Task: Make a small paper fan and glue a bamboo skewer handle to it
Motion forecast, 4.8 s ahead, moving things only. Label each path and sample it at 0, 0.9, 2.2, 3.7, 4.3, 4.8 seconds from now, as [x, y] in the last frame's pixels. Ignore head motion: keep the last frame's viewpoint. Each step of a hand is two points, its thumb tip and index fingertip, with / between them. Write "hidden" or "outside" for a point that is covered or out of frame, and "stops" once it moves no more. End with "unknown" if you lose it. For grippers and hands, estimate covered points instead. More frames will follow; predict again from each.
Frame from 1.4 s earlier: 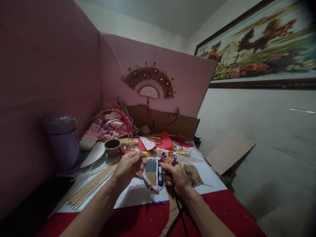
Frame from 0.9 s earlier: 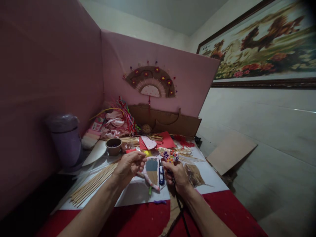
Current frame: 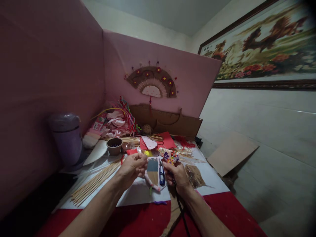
left hand: [150, 156]/[144, 162] [148, 157]/[147, 160] [149, 160]/[148, 159] [262, 202]/[261, 212] [140, 153]/[136, 160] [141, 156]/[136, 159]

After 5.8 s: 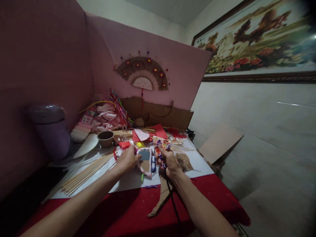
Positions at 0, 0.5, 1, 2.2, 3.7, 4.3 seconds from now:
floral-patterned hot glue gun: [162, 149] [169, 148] [170, 149] [175, 146] stops
half-round cardboard fan piece with pink trim: [145, 161] [139, 147] [154, 152] [160, 150] stops
left hand: [139, 155]/[136, 153] [136, 145]/[133, 143] [147, 154]/[147, 153] [154, 161]/[156, 162] [155, 160]/[154, 160] [157, 161]/[152, 162]
right hand: [159, 145]/[157, 151] [160, 146]/[161, 152] [156, 149]/[158, 146] [163, 145]/[165, 145] stops

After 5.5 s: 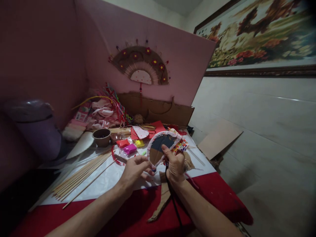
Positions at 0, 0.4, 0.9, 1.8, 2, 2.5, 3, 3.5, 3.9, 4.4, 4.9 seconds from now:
floral-patterned hot glue gun: [180, 147] [180, 147] [180, 147] [164, 147] [152, 154] stops
half-round cardboard fan piece with pink trim: [161, 147] [161, 148] [161, 148] [128, 129] [130, 132] [135, 136] stops
left hand: [154, 162]/[152, 163] [154, 163]/[152, 164] [151, 164]/[151, 162] [128, 138]/[126, 141] [128, 139]/[126, 142] [131, 143]/[130, 147] stops
right hand: [164, 145]/[168, 146] [164, 145]/[167, 148] [164, 145]/[167, 146] [156, 155]/[159, 161] [145, 163]/[152, 171] [146, 165]/[150, 171] [147, 166]/[152, 171] [147, 165]/[141, 164] [149, 164]/[144, 166] [148, 165]/[141, 165] [150, 166]/[148, 170]

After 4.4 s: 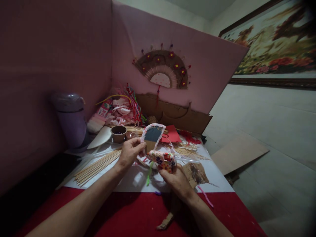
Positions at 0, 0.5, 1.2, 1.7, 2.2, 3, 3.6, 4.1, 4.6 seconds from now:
floral-patterned hot glue gun: [165, 161] [166, 160] [187, 153] [192, 155] stops
half-round cardboard fan piece with pink trim: [152, 138] [150, 137] [168, 155] [176, 151] stops
left hand: [148, 143]/[146, 147] [146, 142]/[144, 146] [162, 158]/[160, 163] [167, 166]/[166, 169] [167, 162]/[166, 168] [168, 163]/[166, 166] [168, 163]/[165, 165] [166, 159]/[164, 168] [168, 161]/[164, 167]
right hand: [161, 168]/[154, 167] [163, 170]/[160, 174] [175, 152]/[177, 157] [180, 149]/[183, 159] [180, 149]/[183, 158] [179, 151]/[182, 159] stops

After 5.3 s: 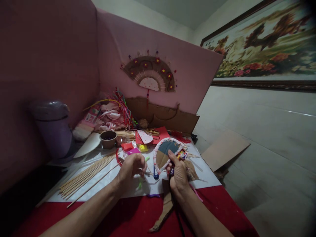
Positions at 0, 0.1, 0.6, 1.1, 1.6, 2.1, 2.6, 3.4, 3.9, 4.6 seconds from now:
floral-patterned hot glue gun: [181, 155] [181, 156] [180, 156] [171, 156] [171, 154] [171, 152] [174, 152] [169, 153] stops
half-round cardboard fan piece with pink trim: [165, 153] [165, 153] [165, 154] [154, 162] [146, 166] [141, 167] [144, 152] [137, 149] [137, 149] [127, 142]
left hand: [142, 159]/[143, 164] [146, 156]/[147, 163] [147, 158]/[148, 159] [146, 152]/[146, 156] [146, 154]/[143, 159] [145, 153]/[140, 158] [151, 159]/[153, 162] [144, 152]/[144, 156] [145, 153]/[144, 157] [134, 144]/[135, 144]
right hand: [170, 150]/[172, 159] [169, 150]/[172, 160] [168, 151]/[171, 159] [158, 156]/[161, 160] [171, 149]/[168, 157] [160, 155]/[163, 158] [163, 153]/[165, 155] [158, 157]/[158, 161] [157, 157]/[157, 164] [161, 159]/[159, 163]

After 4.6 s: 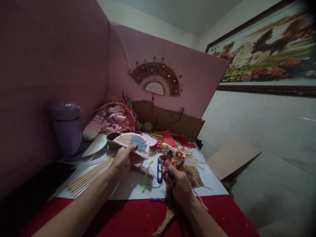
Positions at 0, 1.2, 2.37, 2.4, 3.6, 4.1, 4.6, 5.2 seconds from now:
floral-patterned hot glue gun: [173, 157] [157, 169] stops
left hand: [139, 145]/[140, 146] [137, 144]/[135, 154] stops
right hand: [165, 161]/[163, 166] [152, 176]/[157, 190] [151, 178]/[157, 189] [151, 178]/[157, 189] [151, 178]/[158, 188] stops

